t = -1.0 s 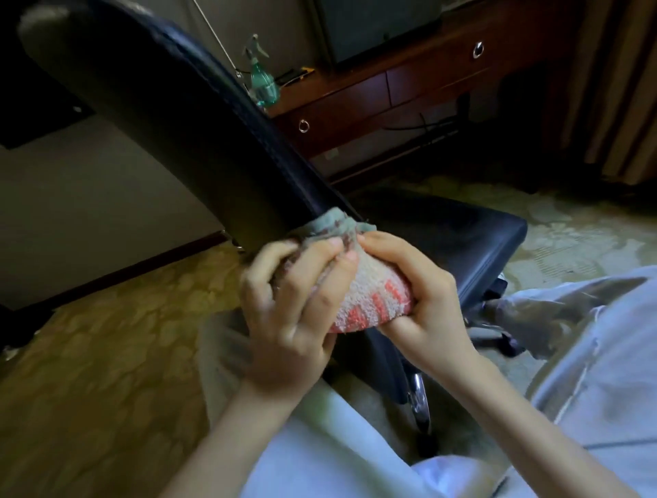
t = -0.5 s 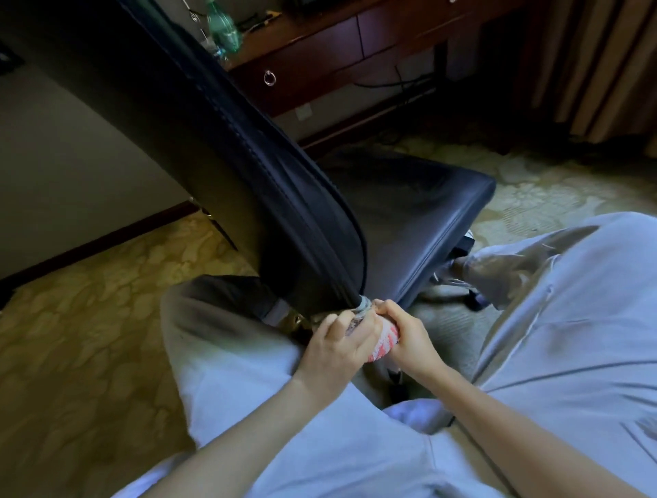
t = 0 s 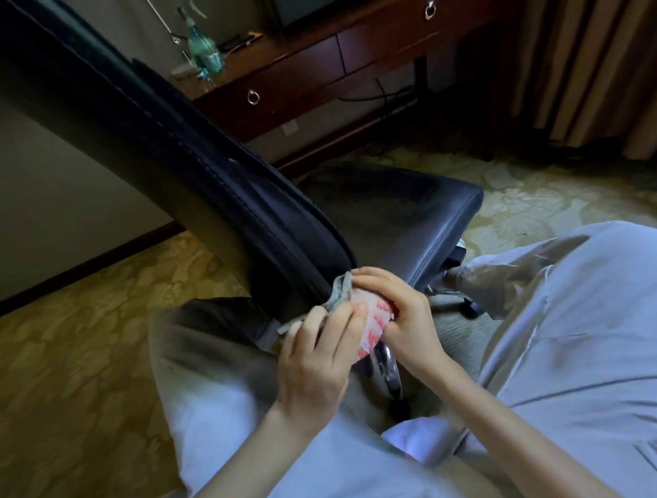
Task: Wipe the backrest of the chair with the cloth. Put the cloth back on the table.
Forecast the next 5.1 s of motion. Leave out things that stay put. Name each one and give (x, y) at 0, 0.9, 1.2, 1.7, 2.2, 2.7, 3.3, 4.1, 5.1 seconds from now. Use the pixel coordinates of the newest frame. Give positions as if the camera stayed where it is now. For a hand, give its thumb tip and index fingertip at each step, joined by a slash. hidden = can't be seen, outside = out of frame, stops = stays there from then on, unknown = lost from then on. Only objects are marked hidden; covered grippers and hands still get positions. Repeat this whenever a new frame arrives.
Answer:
white cloth with red pattern: (354, 313) (358, 348) (357, 358) (390, 349) (395, 305) (397, 295) (418, 271) (429, 245) outside
left hand: (337, 330)/(357, 304) (374, 357)/(375, 344) (378, 375)/(379, 363) (386, 388)/(392, 377) (413, 321)/(420, 308) (412, 317)/(416, 313) (430, 289)/(434, 282) (403, 268)/(422, 241) outside
right hand: (356, 304)/(351, 279) (368, 358)/(356, 342) (372, 364)/(364, 357) (403, 351)/(396, 343) (419, 323)/(415, 320) (427, 316)/(418, 319) (431, 288)/(430, 290) (449, 264)/(440, 232) outside

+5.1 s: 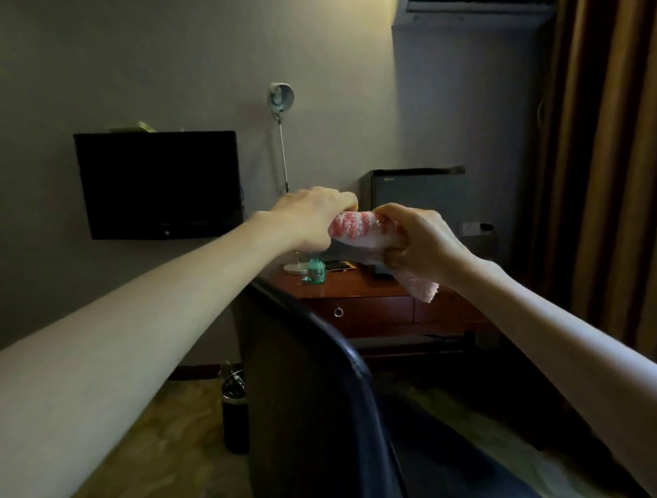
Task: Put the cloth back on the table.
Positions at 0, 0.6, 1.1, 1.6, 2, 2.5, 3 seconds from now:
white cloth with red pattern: (368, 232) (286, 193) (248, 153) (237, 160) (258, 174) (243, 198) (257, 222)
left hand: (323, 235)/(351, 214) (269, 203)/(279, 183) (233, 162)/(243, 146) (219, 166)/(231, 152) (244, 180)/(252, 166) (229, 202)/(240, 192) (245, 227)/(254, 217)
right hand: (382, 260)/(372, 218) (300, 202)/(290, 179) (261, 157)/(252, 138) (251, 165)/(242, 147) (270, 182)/(267, 164) (250, 203)/(253, 190) (261, 224)/(266, 214)

